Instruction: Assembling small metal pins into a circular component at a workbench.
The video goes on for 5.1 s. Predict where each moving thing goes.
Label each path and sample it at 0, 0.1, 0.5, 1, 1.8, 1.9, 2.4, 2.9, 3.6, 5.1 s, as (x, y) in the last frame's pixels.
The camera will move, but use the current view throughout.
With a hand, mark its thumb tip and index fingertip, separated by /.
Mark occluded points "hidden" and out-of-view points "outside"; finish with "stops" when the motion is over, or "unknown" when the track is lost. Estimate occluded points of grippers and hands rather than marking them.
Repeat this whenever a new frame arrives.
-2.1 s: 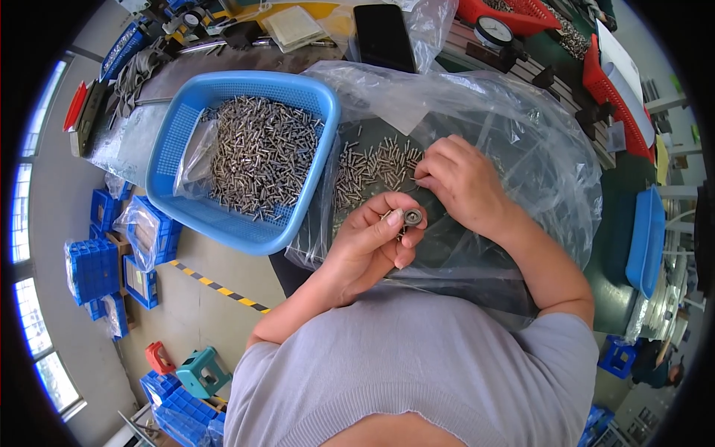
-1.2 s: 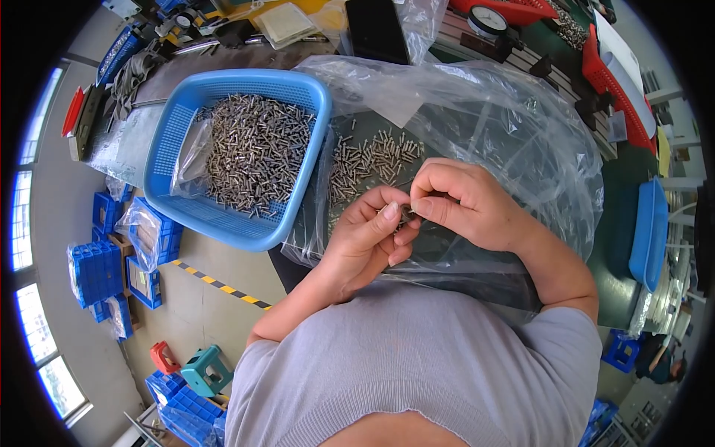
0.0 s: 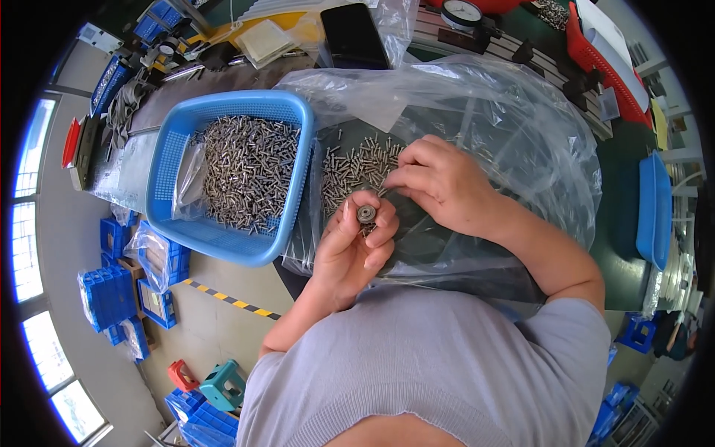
round metal ring component: (366, 213) (366, 214) (371, 213) (385, 217) (391, 220) (391, 221) (389, 223) (389, 217) (388, 215) (390, 221)
small metal pin: hidden hidden hidden (403, 203) (395, 218) (394, 220) (393, 220) (392, 219) hidden hidden
left hand: (343, 204)/(373, 198) (342, 204)/(373, 198) (348, 207)/(376, 200) (365, 205)/(385, 208) (375, 206)/(391, 209) (376, 206)/(392, 210) (375, 210)/(394, 211) (371, 206)/(393, 207) (371, 211)/(388, 207) (376, 211)/(393, 207)
right hand: (407, 190)/(399, 179) (404, 193)/(395, 182) (411, 193)/(411, 187) (412, 194)/(419, 191) unknown

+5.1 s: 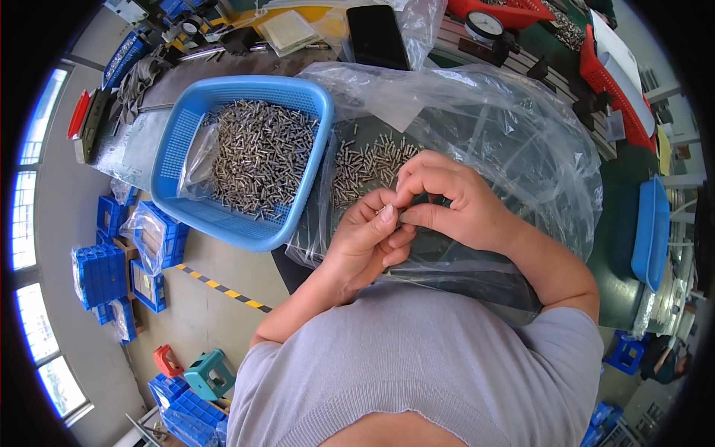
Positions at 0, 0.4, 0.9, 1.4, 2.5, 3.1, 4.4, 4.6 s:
round metal ring component: (399, 217) (398, 217) (389, 206) (221, 136) hidden hidden (388, 209) (389, 212)
left hand: (386, 206)/(402, 204) (383, 201)/(403, 203) (362, 191)/(397, 190) (201, 130)/(226, 122) (273, 218)/(280, 205) (266, 217)/(264, 211) (371, 207)/(373, 207) (374, 214)/(379, 204)
right hand: (408, 215)/(409, 200) (415, 213)/(415, 199) (419, 184)/(421, 179) (418, 191)/(420, 186) (417, 195)/(420, 191) (414, 199)/(416, 194) (439, 165)/(437, 155) (442, 171)/(441, 162)

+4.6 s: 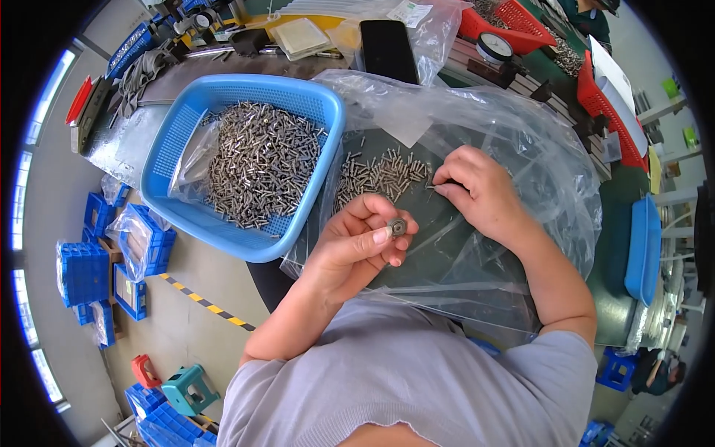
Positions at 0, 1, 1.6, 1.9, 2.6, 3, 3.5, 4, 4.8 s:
round metal ring component: (398, 227) (408, 240) (407, 242) (406, 238) (376, 219) (378, 222) (384, 226) (401, 234) (403, 228)
small metal pin: (431, 187) (414, 241) hidden hidden hidden hidden hidden hidden hidden
small metal pin: hidden hidden hidden hidden hidden hidden (415, 205) (405, 233) (406, 227)
left hand: (382, 228)/(387, 218) (396, 234)/(404, 228) (396, 235)/(405, 233) (387, 227)/(401, 225) (353, 210)/(377, 204) (357, 214)/(380, 205) (364, 215)/(384, 211) (389, 222)/(399, 221) (389, 221)/(404, 220)
right hand: (447, 190)/(447, 180) (428, 240)/(434, 234) (414, 245)/(416, 230) (413, 244)/(419, 225) (418, 209)/(415, 196) (424, 212)/(422, 199) (426, 206)/(429, 196) (413, 232)/(419, 227) (411, 235)/(419, 219)

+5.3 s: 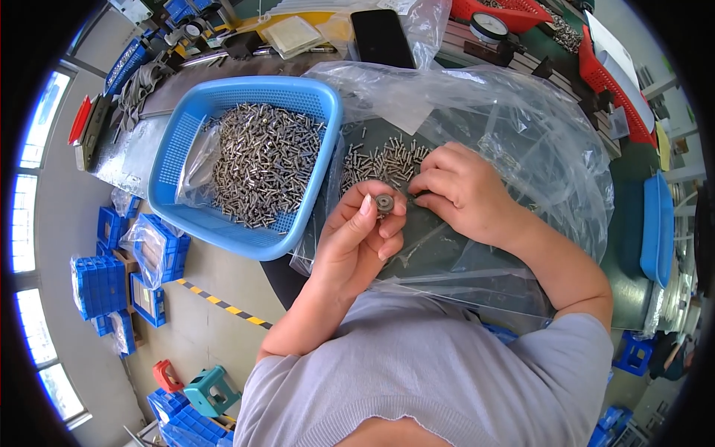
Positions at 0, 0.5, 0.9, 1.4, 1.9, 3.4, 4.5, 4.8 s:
round metal ring component: (384, 203) (398, 212) (407, 219) (405, 221) hidden (384, 211) (396, 215) (405, 220)
small metal pin: hidden (418, 196) (411, 218) (409, 221) hidden hidden hidden hidden
small metal pin: hidden hidden hidden hidden hidden hidden (418, 203) (409, 215)
left hand: (365, 200)/(386, 186) (382, 206)/(396, 201) (391, 211)/(403, 208) (391, 212)/(401, 208) (394, 216)/(404, 214) (361, 204)/(386, 192) (378, 203)/(394, 205) (389, 208)/(403, 210)
right hand: (427, 198)/(423, 186) (427, 198)/(429, 193) (422, 215)/(423, 212) (421, 224)/(420, 212) (415, 227)/(416, 213) (423, 204)/(430, 191) (425, 201)/(433, 193) (419, 214)/(427, 208)

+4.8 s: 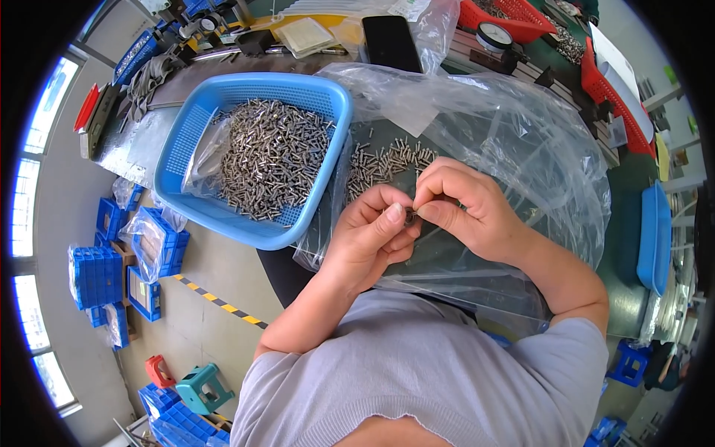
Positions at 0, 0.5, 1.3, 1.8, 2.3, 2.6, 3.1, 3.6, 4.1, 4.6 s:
round metal ring component: (409, 216) (403, 210) (394, 201) (400, 208) (407, 216) (409, 218) (401, 211) (405, 214) stops
small metal pin: hidden hidden (424, 190) (421, 192) (413, 217) (413, 217) (404, 207) (410, 210) hidden hidden
left hand: (394, 203)/(407, 206) (398, 207)/(407, 211) (375, 190)/(398, 191) (383, 194)/(400, 196) (393, 199)/(405, 204) (395, 201)/(405, 206) (385, 197)/(395, 203) (388, 198)/(397, 206) (396, 201)/(400, 212) (393, 202)/(410, 204)
right hand: (422, 211)/(431, 205) (416, 220)/(421, 205) (438, 189)/(435, 177) (432, 194)/(436, 183) (426, 216)/(434, 206) (425, 220)/(431, 209) (420, 220)/(419, 203) (425, 210)/(423, 195) (415, 218)/(416, 201) (423, 218)/(421, 201)

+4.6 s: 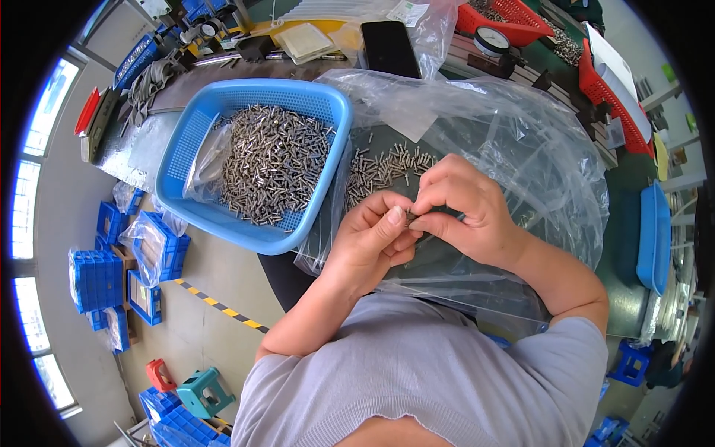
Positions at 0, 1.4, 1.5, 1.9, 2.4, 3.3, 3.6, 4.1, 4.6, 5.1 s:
round metal ring component: (409, 218) (407, 217) (410, 218) (406, 215) (401, 212) (400, 215) (409, 219) (409, 218) (410, 216) (394, 203)
small metal pin: hidden hidden hidden hidden hidden (421, 197) (414, 217) hidden hidden hidden
left hand: (392, 206)/(408, 209) (395, 207)/(406, 208) (396, 208)/(407, 208) (400, 216)/(409, 215) (386, 201)/(403, 203) (385, 200)/(400, 205) (394, 202)/(406, 209) (396, 207)/(408, 212) (397, 206)/(413, 204) (379, 198)/(403, 186)
right hand: (422, 222)/(420, 205) (431, 212)/(435, 208) (429, 214)/(433, 210) (417, 219)/(422, 208) (425, 213)/(424, 202) (429, 200)/(436, 192) (422, 218)/(430, 212) (413, 226)/(419, 207) (421, 219)/(425, 205) (435, 187)/(432, 176)

